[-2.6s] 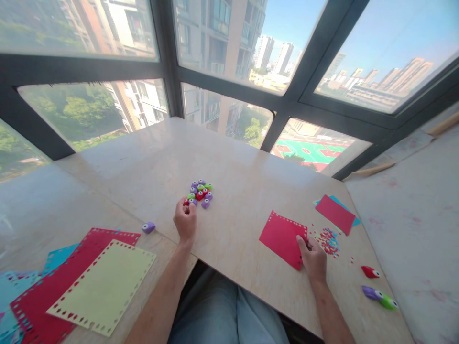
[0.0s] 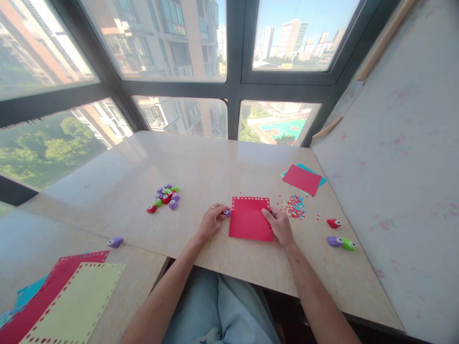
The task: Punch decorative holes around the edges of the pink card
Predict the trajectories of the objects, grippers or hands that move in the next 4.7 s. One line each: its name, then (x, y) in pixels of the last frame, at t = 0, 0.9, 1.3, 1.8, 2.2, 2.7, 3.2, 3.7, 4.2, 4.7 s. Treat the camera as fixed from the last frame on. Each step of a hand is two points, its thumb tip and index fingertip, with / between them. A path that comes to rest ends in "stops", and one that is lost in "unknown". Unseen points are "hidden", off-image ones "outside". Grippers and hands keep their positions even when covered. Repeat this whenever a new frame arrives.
right hand: (264, 210)/(268, 219) (263, 210)/(265, 218) (263, 210)/(264, 217) (263, 210)/(265, 218) (263, 210)/(265, 218) (262, 209)/(262, 214) (261, 208)/(258, 212) stops

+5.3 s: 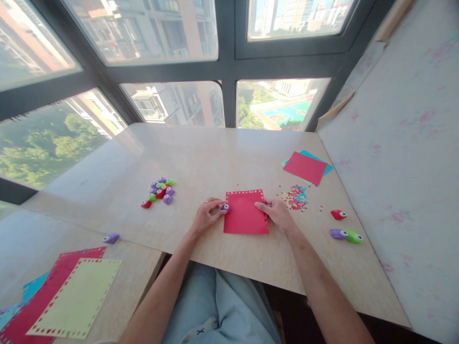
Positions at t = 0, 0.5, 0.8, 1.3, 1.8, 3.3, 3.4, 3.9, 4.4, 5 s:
left hand: (226, 210)/(227, 204) (226, 211)/(227, 206) (227, 212)/(226, 206) (221, 206)/(221, 205) (218, 201)/(210, 216) (229, 207)/(218, 212) (229, 207)/(218, 212) (229, 207)/(219, 212) (228, 206)/(219, 211) (225, 211)/(222, 208)
right hand: (255, 203)/(254, 205) (256, 202)/(254, 204) (257, 200)/(255, 205) (257, 200)/(254, 203) (256, 200)/(254, 205) (255, 201)/(255, 206) (256, 202)/(255, 206) (255, 203)/(255, 207) (256, 203)/(255, 206) (263, 202)/(263, 207)

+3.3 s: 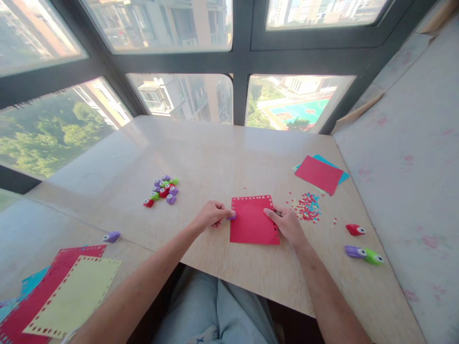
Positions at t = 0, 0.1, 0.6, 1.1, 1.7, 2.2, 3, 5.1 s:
pink card with punched edges: (254, 220) (254, 220) (253, 221) (253, 221) (259, 219) (252, 228) (277, 251) hidden
purple craft punch: (232, 215) (233, 215) (232, 216) (230, 215) (226, 212) (209, 206) (211, 209) (355, 274)
left hand: (236, 212)/(223, 216) (236, 212)/(224, 217) (236, 213)/(224, 217) (235, 212)/(224, 215) (231, 217)/(228, 212) (212, 205)/(211, 207) (214, 211)/(213, 209) (359, 282)/(351, 275)
right hand: (264, 209)/(263, 213) (265, 209)/(263, 213) (265, 210)/(263, 214) (265, 210)/(263, 213) (274, 211)/(272, 216) (265, 218)/(261, 218) (299, 251)/(300, 256) unknown

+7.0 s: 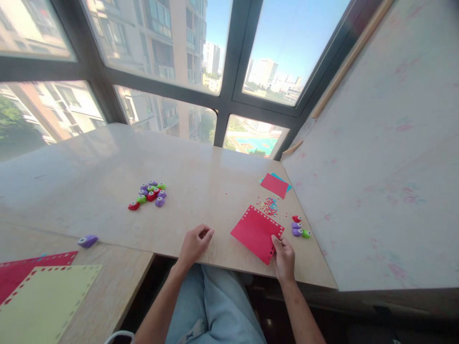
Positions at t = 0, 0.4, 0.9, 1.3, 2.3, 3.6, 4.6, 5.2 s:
pink card with punched edges: (256, 232) (252, 234) (248, 231) (244, 227) (242, 214) stops
purple craft punch: (160, 202) (160, 202) (159, 203) (170, 202) (219, 205) (222, 212) stops
left hand: (212, 230)/(210, 237) (176, 212)/(176, 211) (164, 204)/(158, 198) (175, 203)/(169, 198) (216, 208)/(221, 203) (221, 214)/(226, 209) (217, 203)/(217, 202) (223, 206)/(215, 214)

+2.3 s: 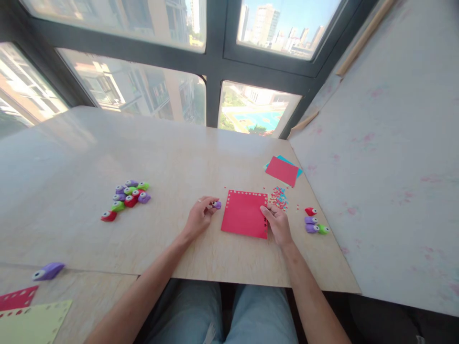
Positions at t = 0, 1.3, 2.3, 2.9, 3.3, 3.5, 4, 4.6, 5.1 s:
purple craft punch: (216, 204) (221, 213) stops
left hand: (213, 208)/(219, 202) (219, 215)/(225, 208) (213, 204)/(213, 202) (221, 207)/(212, 216) (224, 209)/(216, 216) stops

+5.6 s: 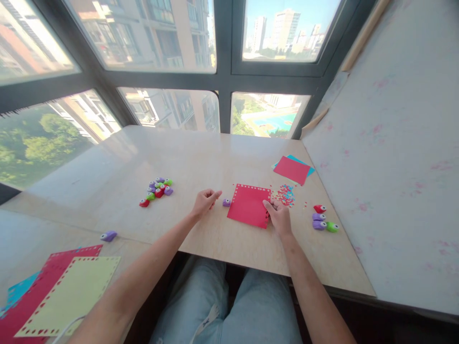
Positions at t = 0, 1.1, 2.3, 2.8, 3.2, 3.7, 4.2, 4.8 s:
pink card with punched edges: (250, 205) (249, 212) hidden (249, 233) (249, 235) (250, 237) stops
purple craft punch: (227, 203) (213, 194) (303, 229) (322, 241) (320, 233) stops
left hand: (223, 193)/(218, 201) (216, 191)/(215, 194) (306, 239)/(298, 230) (330, 248)/(318, 238) (322, 217)/(317, 213) (226, 203)/(221, 209) (151, 208)/(143, 203) (156, 206)/(153, 203)

